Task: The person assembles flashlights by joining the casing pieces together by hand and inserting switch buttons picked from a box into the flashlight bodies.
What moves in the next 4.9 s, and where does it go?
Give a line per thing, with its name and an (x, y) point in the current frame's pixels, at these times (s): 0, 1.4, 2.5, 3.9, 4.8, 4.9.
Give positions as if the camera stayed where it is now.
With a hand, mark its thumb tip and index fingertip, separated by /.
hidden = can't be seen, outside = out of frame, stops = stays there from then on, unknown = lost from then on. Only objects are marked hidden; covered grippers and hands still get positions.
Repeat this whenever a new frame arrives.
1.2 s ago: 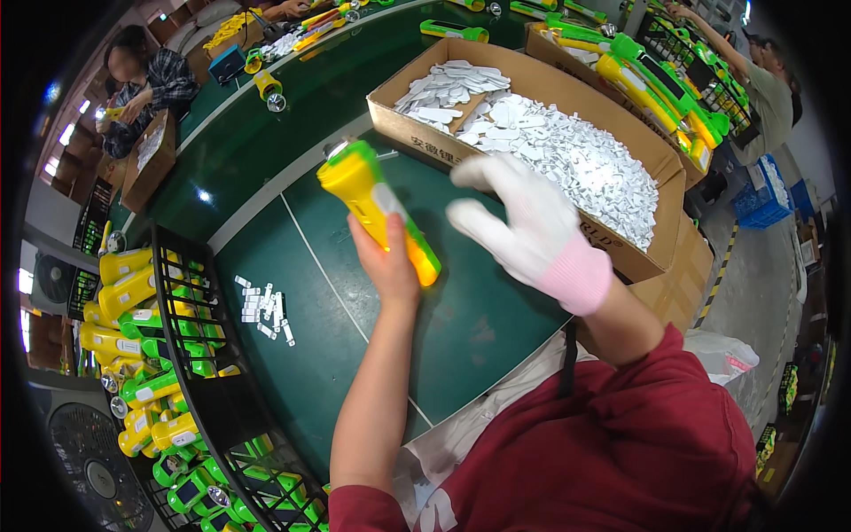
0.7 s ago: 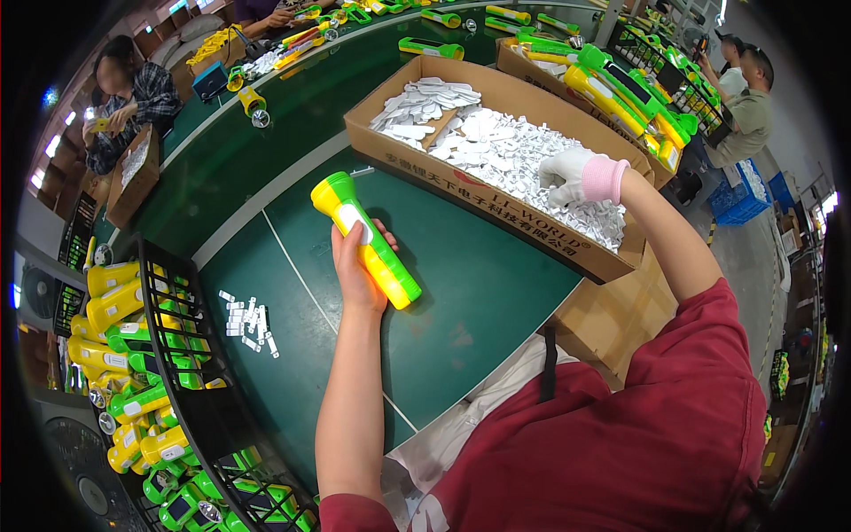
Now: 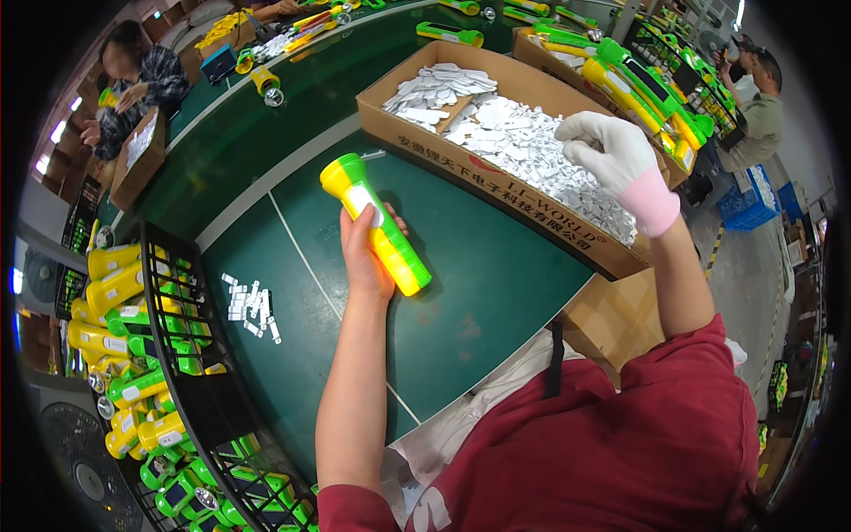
yellow and green flashlight: (376, 225) (410, 218) (416, 215) (404, 210) (390, 219) (386, 221)
small white switch button: hidden (405, 189) hidden hidden (375, 198) (368, 201)
left hand: (368, 206)/(368, 195) (417, 206)/(383, 183) (428, 221)/(384, 178) (415, 216)/(372, 179) (378, 211)/(369, 193) (374, 211)/(368, 195)
right hand: (569, 152)/(563, 139) (412, 184)/(406, 176) (421, 188)/(420, 178) (394, 183)/(405, 142) (395, 180)/(399, 154) (396, 178)/(399, 157)

